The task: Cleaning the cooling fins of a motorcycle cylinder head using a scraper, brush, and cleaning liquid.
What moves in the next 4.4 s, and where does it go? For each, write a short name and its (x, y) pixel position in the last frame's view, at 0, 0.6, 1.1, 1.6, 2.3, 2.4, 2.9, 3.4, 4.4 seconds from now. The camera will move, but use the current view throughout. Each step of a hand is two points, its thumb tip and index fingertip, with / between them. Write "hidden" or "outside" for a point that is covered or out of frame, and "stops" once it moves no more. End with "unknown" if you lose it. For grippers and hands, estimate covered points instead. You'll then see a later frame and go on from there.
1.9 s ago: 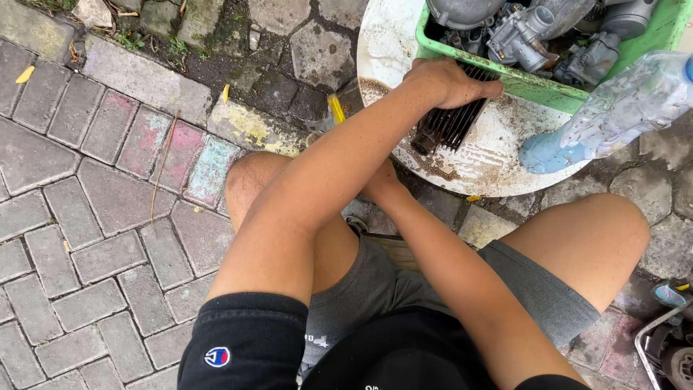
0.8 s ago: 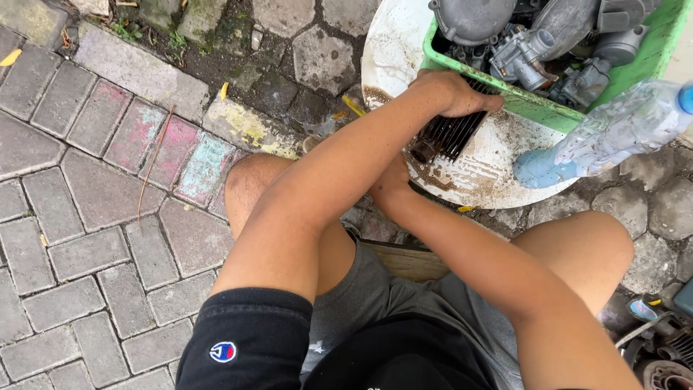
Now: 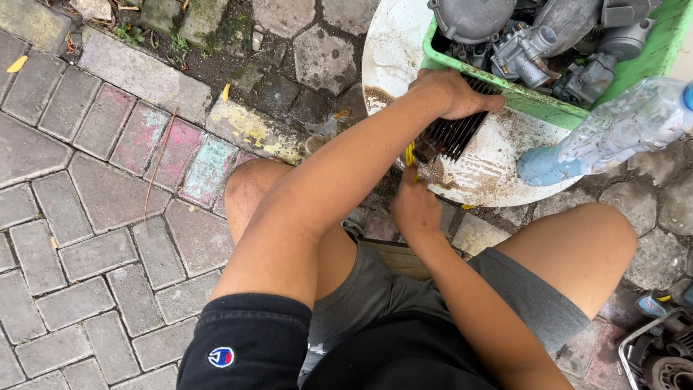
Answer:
rusty finned engine cylinder: (454, 127) (460, 128) (467, 125) (461, 123) (466, 119) stops
yellow brush: (410, 158) (381, 174) (461, 232) (498, 134) (492, 133) (480, 137) (501, 124) (497, 131) (517, 149)
left hand: (510, 100)/(454, 87) (514, 105)/(460, 90) (510, 101)/(451, 73) (493, 94)/(435, 83) (491, 90)/(434, 79) (489, 88)/(434, 78) (492, 90)/(445, 78) (482, 93)/(439, 80) (480, 93)/(457, 69)
right hand: (412, 196)/(414, 165) (388, 203)/(385, 176) (480, 249)/(469, 232) (494, 174)/(495, 154) (482, 170)/(480, 160) (472, 174)/(469, 169) (491, 159)/(487, 151) (484, 168)/(483, 158) (545, 192)/(523, 172)

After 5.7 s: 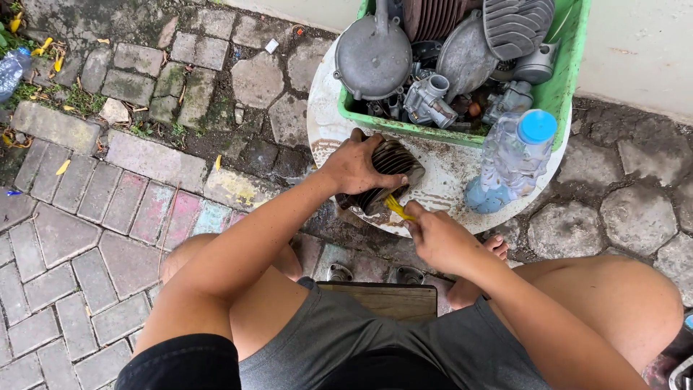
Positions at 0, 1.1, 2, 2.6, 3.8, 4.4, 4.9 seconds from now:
rusty finned engine cylinder: (384, 177) (374, 168) stops
yellow brush: (403, 212) (408, 189) (407, 185) (397, 185) (402, 194) (410, 176) (406, 172)
left hand: (405, 181)/(381, 145) (380, 148)/(359, 130) (386, 146)/(361, 128) (379, 145)/(360, 134) (388, 140)/(367, 132) stops
right hand: (414, 233)/(407, 221) (407, 184)/(401, 194) (410, 195)/(407, 184) (403, 196)/(396, 186) (396, 208)/(401, 203) (411, 181)/(412, 186) (398, 180)/(404, 188)

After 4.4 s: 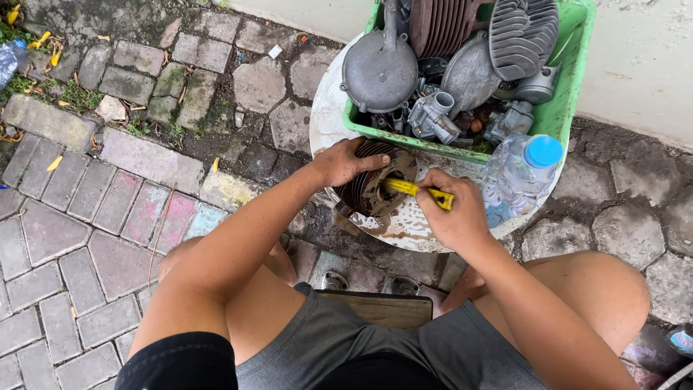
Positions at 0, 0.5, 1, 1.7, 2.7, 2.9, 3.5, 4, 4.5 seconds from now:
yellow brush: (418, 192) (413, 187) (408, 203) (409, 202) (424, 186) (410, 200) (404, 216) (408, 206) (410, 201)
right hand: (419, 197)/(419, 201) (406, 194)/(411, 203) (405, 214)/(396, 200) (398, 208)/(402, 207) (408, 183)/(410, 199) (399, 210)/(403, 187) (402, 212)/(395, 200) (399, 207)/(395, 196) (399, 205)/(394, 206)

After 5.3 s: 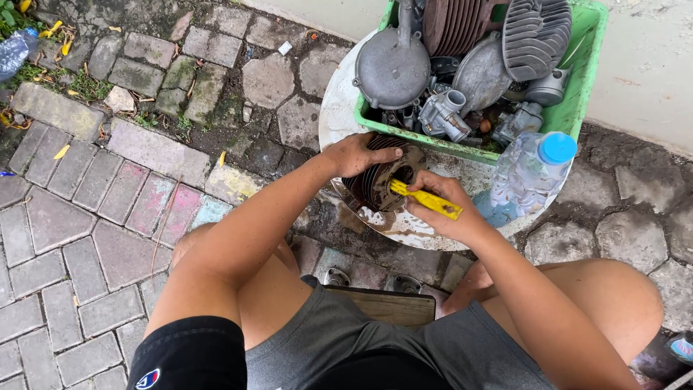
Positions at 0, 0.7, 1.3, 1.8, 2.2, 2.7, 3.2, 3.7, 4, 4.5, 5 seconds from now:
yellow brush: (426, 198) (415, 209) (426, 197) (424, 199) (419, 204) (430, 191) (419, 200) (423, 203) (431, 191) stops
right hand: (411, 203)/(412, 197) (405, 211)/(396, 193) (420, 197)/(421, 201) (412, 197)/(413, 204) (405, 204)/(411, 205) (419, 185)/(422, 189) (412, 204)/(410, 198) (410, 208)/(416, 205) (420, 188)/(425, 193) (415, 192)/(415, 192) (413, 191)/(414, 191)

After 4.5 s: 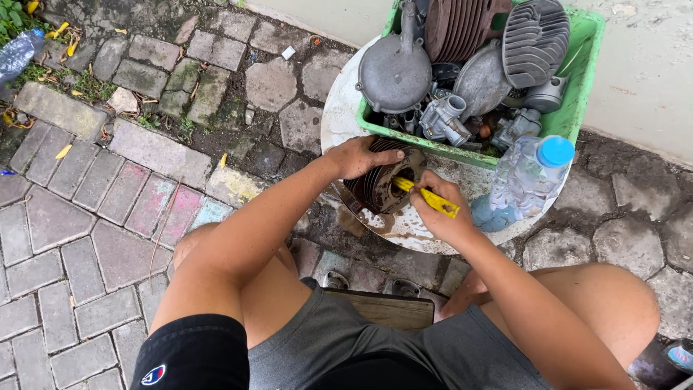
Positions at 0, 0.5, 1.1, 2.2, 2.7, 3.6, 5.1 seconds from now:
rusty finned engine cylinder: (386, 175) (387, 179) (386, 177) (387, 178) (387, 175) (386, 178) (398, 190)
yellow brush: (427, 196) (431, 196) (422, 193) (435, 192) (426, 200) (420, 225) (417, 254)
left hand: (407, 155)/(381, 141) (405, 157)/(380, 144) (408, 156)/(381, 144) (404, 155)/(379, 141) (406, 154)/(383, 142) (400, 159)/(380, 142) (412, 197)/(396, 157)
right hand: (417, 194)/(417, 194) (415, 193)/(416, 193) (408, 197)/(410, 197) (416, 188)/(417, 192) (415, 199)/(417, 199) (432, 230)/(406, 221) (409, 229)/(402, 240)

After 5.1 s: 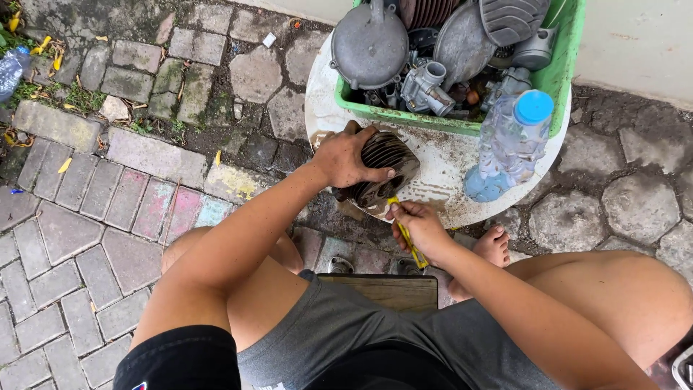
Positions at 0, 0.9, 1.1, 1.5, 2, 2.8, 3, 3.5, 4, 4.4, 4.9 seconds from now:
rusty finned engine cylinder: (379, 169) (368, 163) (368, 162) (368, 161) (363, 158) stops
yellow brush: (406, 232) (405, 174) (404, 180) (394, 175) (390, 168) (403, 183) (409, 180) (408, 173) (405, 175) (403, 176) (413, 166)
left hand: (393, 174)/(375, 135) (370, 148)/(351, 128) (370, 147)/(349, 126) (371, 144)/(351, 126) (373, 133)/(350, 119) (375, 132)/(353, 124) (375, 132)/(352, 122) (378, 135)/(354, 122) (378, 134)/(355, 124) (380, 134)/(356, 122) (371, 142)/(357, 125)
right hand: (395, 207)/(390, 219) (424, 190)/(413, 182) (424, 198)/(406, 182) (392, 187)/(396, 177) (380, 169)/(388, 162) (399, 197)/(394, 183) (407, 190)/(403, 181) (401, 175)/(397, 172) (396, 180)/(393, 176) (392, 178)/(388, 177) (406, 161)/(399, 163)

